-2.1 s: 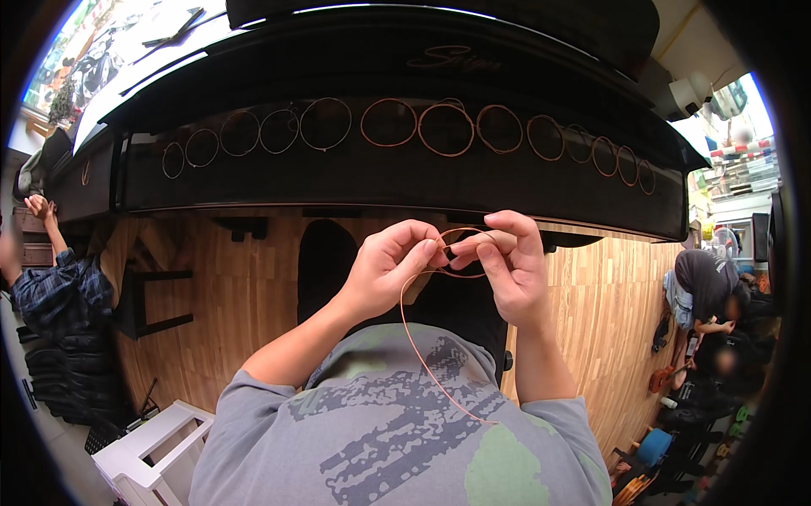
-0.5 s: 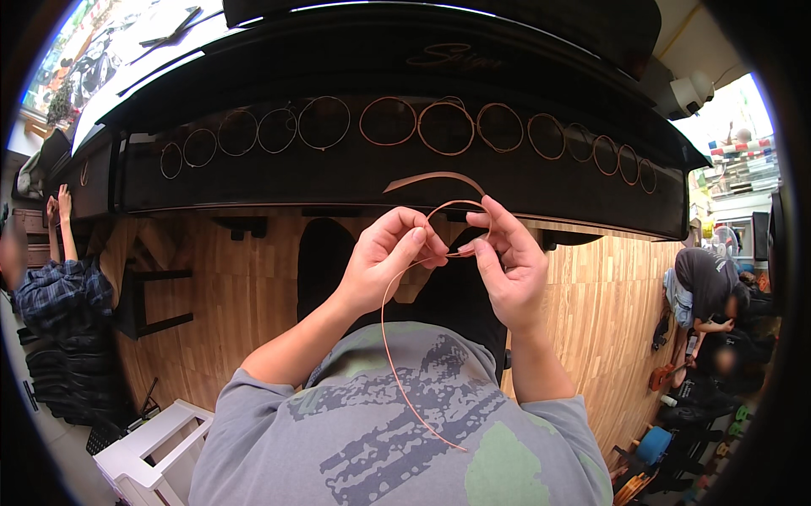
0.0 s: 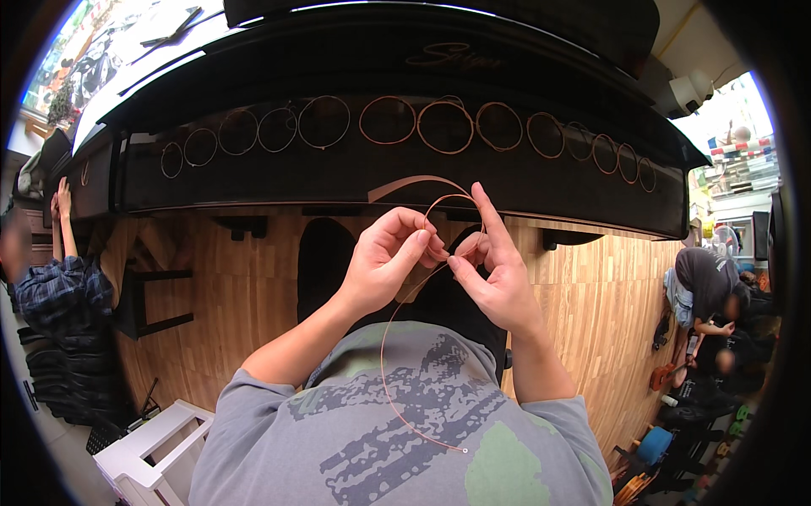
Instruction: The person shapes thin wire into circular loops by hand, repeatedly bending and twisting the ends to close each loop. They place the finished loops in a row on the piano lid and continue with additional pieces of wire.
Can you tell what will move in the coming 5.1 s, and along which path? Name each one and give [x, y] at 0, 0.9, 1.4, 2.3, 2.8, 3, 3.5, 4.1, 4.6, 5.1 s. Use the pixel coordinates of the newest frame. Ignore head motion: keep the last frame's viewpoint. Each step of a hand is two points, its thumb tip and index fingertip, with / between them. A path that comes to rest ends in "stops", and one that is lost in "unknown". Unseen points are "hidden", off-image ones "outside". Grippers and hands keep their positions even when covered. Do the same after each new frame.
thin copper wire: [450, 196] [446, 258] [422, 273] [401, 276] [443, 254] [450, 256] [435, 218] [443, 284] [436, 223] [420, 206]
left hand: [424, 231]/[431, 229] [417, 236]/[415, 228] [412, 236]/[420, 221] [409, 213]/[410, 207] [385, 218]/[410, 238] [400, 218]/[416, 245] [416, 230]/[432, 255] [430, 239]/[435, 231] [402, 213]/[409, 220] [331, 180]/[349, 177]
right hand: [459, 261]/[477, 186] [472, 244]/[467, 220] [471, 253]/[465, 242] [402, 297]/[410, 285] [475, 240]/[473, 233] [470, 245]/[468, 242] [451, 254]/[441, 226] [463, 258]/[437, 221] [469, 252]/[461, 255] [487, 252]/[482, 259]

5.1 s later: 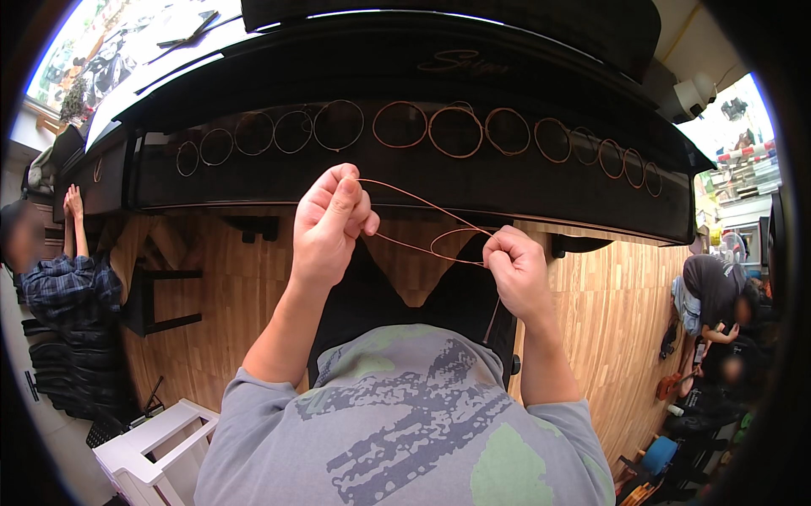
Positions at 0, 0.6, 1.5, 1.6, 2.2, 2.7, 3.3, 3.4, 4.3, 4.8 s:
thin copper wire: [431, 206] [429, 203] [477, 131] [460, 139] [411, 160] [402, 145] [407, 136] [409, 136] [411, 149] [435, 161]
left hand: [346, 178]/[364, 176] [311, 173]/[323, 172] [369, 232]/[369, 232] [388, 250]/[390, 236] [391, 247]/[405, 270] [380, 230]/[395, 258] [385, 233]/[397, 260] [388, 233]/[398, 262] [396, 239]/[404, 267] [419, 258]/[418, 277]
right hand: [495, 253]/[491, 259] [549, 271]/[529, 281] [574, 224]/[550, 230] [558, 225]/[537, 225] [454, 262]/[456, 234] [463, 264]/[458, 231] [450, 280]/[444, 248] [449, 279]/[444, 246] [461, 270]/[464, 254] [478, 243]/[478, 251]

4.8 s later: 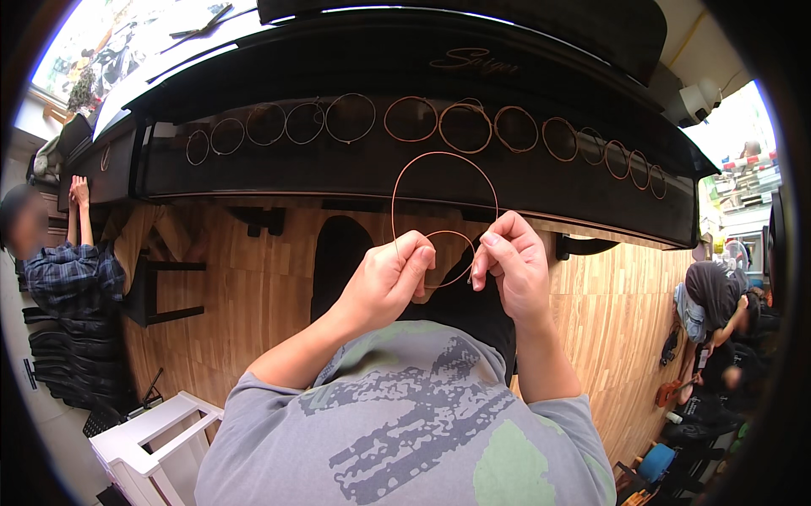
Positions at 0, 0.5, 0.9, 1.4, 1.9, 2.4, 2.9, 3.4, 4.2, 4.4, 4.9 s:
thin copper wire: [445, 153] [442, 232] [415, 230] [401, 202] [403, 180] [387, 162] [383, 139] [363, 190] [343, 267] [322, 279] [341, 334]
left hand: [428, 249]/[425, 267] [411, 242]/[416, 262] [383, 243]/[390, 239] [356, 235]/[377, 237] [342, 211]/[381, 228] [257, 179]/[274, 194] [268, 185]/[282, 199] [350, 229]/[345, 194] [310, 289]/[338, 294] [265, 217]/[279, 214] [213, 48]/[209, 37]
right hand: [486, 234]/[486, 243] [482, 247]/[485, 245] [463, 241]/[460, 241] [449, 204]/[445, 204] [458, 175]/[453, 179] [523, 172]/[516, 183] [521, 172]/[515, 185] [413, 306]/[407, 303] [359, 274]/[368, 272] [374, 280]/[371, 276] [389, 327]/[382, 317]

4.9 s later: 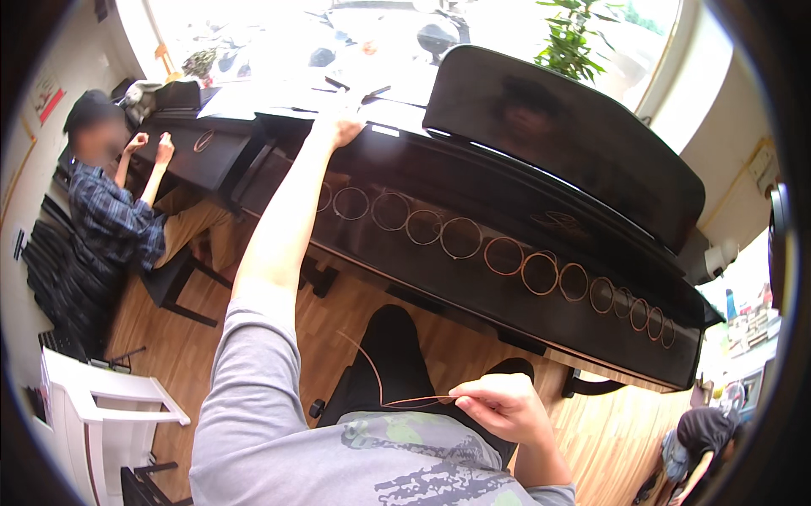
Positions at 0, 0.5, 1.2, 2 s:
thin copper wire: [418, 400] [485, 355] [510, 135] [486, 118]
left hand: [360, 113]/[357, 100] [482, 333]/[498, 305] [432, 179]/[438, 200] [484, 139]/[494, 144]
right hand: [458, 403]/[456, 395] [506, 364]/[505, 356] [635, 79]/[641, 85] [567, 123]/[561, 84]

